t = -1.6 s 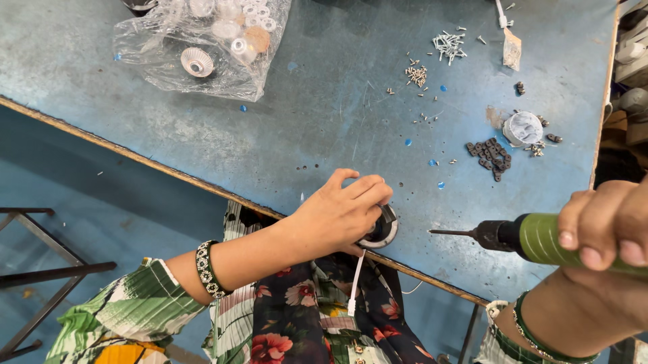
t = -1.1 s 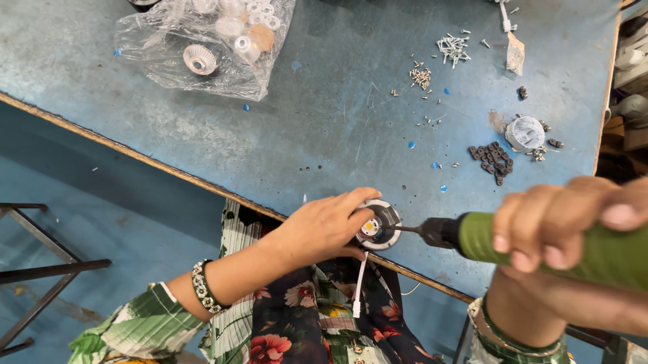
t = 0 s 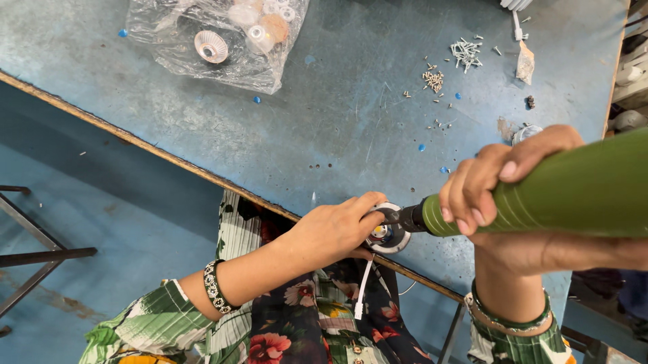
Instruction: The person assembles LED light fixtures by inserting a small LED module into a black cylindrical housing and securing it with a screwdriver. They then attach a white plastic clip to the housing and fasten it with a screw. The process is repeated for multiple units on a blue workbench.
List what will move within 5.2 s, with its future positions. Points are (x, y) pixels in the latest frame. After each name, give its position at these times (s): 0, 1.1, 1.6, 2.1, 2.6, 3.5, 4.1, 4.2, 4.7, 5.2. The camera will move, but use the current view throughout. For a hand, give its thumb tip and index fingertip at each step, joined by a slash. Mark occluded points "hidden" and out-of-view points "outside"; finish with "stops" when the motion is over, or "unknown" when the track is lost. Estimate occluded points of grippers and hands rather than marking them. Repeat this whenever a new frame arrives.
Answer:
green electric screwdriver: (526, 197) (514, 177) (541, 201) (569, 232) (560, 245) (547, 261) (537, 275) (541, 276) (562, 270) (524, 243)
left hand: (372, 255)/(376, 218) (377, 261)/(387, 200) (376, 261)/(385, 203) (391, 277)/(375, 213) (390, 273)/(397, 231) (381, 253)/(391, 218) (376, 235)/(388, 219) (377, 233)/(389, 217) (381, 264)/(391, 199) (381, 263)/(385, 198)
right hand: outside/(517, 181) outside/(493, 164) outside/(543, 179) outside unknown

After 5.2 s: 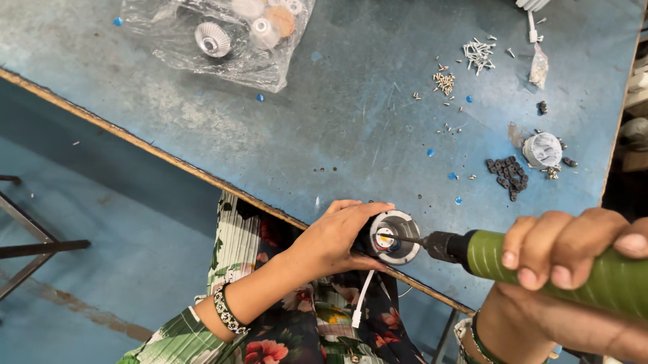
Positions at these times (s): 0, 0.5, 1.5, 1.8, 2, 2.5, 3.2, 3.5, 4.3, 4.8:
green electric screwdriver: (532, 261) (524, 225) (577, 321) (578, 303) (562, 284) (523, 236) (522, 251) (522, 224) (610, 292) outside
black finned LED housing with white cable: (390, 238) (384, 236) (383, 237) (383, 237) (383, 237) (386, 236) (383, 239) (387, 241) (386, 241) (379, 247)
right hand: outside/(607, 259) outside/(546, 207) outside/(595, 253) outside/(582, 260) outside/(579, 250) outside/(566, 220) outside/(526, 231) (645, 282)/(525, 220) outside/(590, 230) (603, 303)/outside

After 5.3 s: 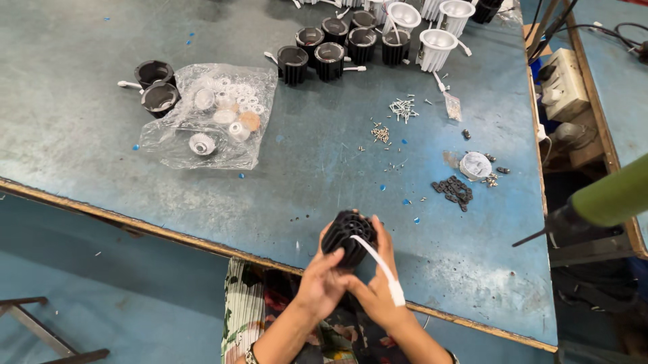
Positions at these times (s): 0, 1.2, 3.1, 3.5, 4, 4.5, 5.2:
black finned LED housing with white cable: (349, 238) (345, 244) (350, 231) (346, 225) stops
left hand: (340, 250)/(340, 220) (352, 223)/(349, 218) (352, 209)/(346, 209) (348, 204)/(341, 205) (353, 208)/(345, 209) (356, 206)/(347, 206) (351, 202)/(343, 204)
right hand: (341, 277)/(370, 226) (345, 266)/(354, 218) outside (402, 296)/(402, 290) (391, 282)/(397, 275) (390, 276)/(395, 268) (393, 277)/(398, 268)

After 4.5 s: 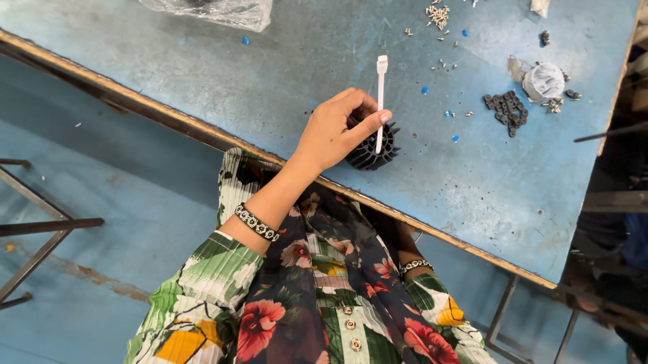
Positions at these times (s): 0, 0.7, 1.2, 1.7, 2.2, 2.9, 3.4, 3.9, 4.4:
black finned LED housing with white cable: (371, 143) (368, 138) (367, 140) (368, 141) (364, 141) (372, 149) (421, 133) (409, 140) (372, 157)
left hand: (387, 116)/(373, 117) (382, 110)/(368, 112) (380, 110)/(369, 112) (380, 120)/(372, 113) (377, 123)/(368, 117) (370, 128)/(368, 120) (356, 109)/(367, 97) (354, 114)/(368, 111) (376, 169)/(378, 143)
right hand: (389, 206)/(395, 199) (392, 207)/(399, 200) (397, 204)/(405, 196) (400, 215)/(403, 215) (392, 220)/(398, 210) (353, 181)/(394, 120) (476, 121)/(384, 126) (453, 134)/(392, 125) (353, 172)/(389, 130)

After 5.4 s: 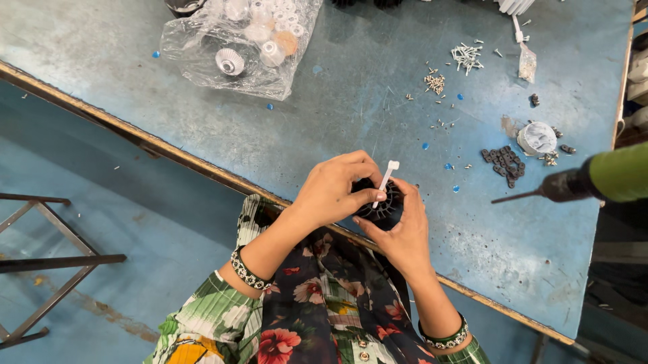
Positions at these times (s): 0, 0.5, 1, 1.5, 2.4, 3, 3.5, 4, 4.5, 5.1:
left hand: (384, 197)/(378, 185) (389, 185)/(387, 167) (390, 184)/(387, 172) (382, 212)/(383, 173) (377, 221)/(378, 184) (372, 171)/(376, 141) (392, 103)/(392, 92) (404, 98)/(400, 94) (402, 100)/(398, 99) (382, 127)/(383, 126)
right hand: (358, 220)/(391, 181) (362, 215)/(399, 178) (361, 217)/(398, 178) (359, 220)/(393, 179) (360, 227)/(380, 185) (361, 229)/(402, 176) (385, 199)/(407, 170) (411, 198)/(419, 184) (505, 178)/(507, 171) (455, 163)/(456, 158)

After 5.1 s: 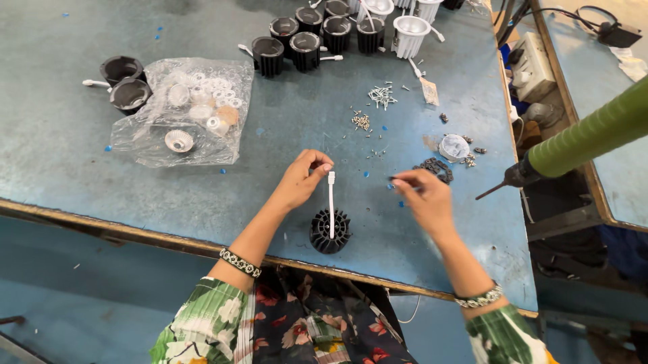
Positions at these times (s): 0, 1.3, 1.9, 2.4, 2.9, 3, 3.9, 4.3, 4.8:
small black plastic clip: (392, 179) (339, 167) (304, 174) (313, 179) (324, 188) (325, 189) (328, 195) stops
left hand: (329, 166)/(330, 165) (332, 166)/(333, 159) (297, 177)/(296, 174) (303, 186)/(302, 182) (315, 194)/(314, 190) (317, 195)/(315, 190) (319, 197)/(318, 195) stops
right hand: (398, 181)/(398, 177) (346, 171)/(343, 165) (329, 176)/(328, 172) (335, 180)/(330, 175) (336, 190)/(332, 184) (336, 190)/(333, 184) (337, 192)/(333, 187) stops

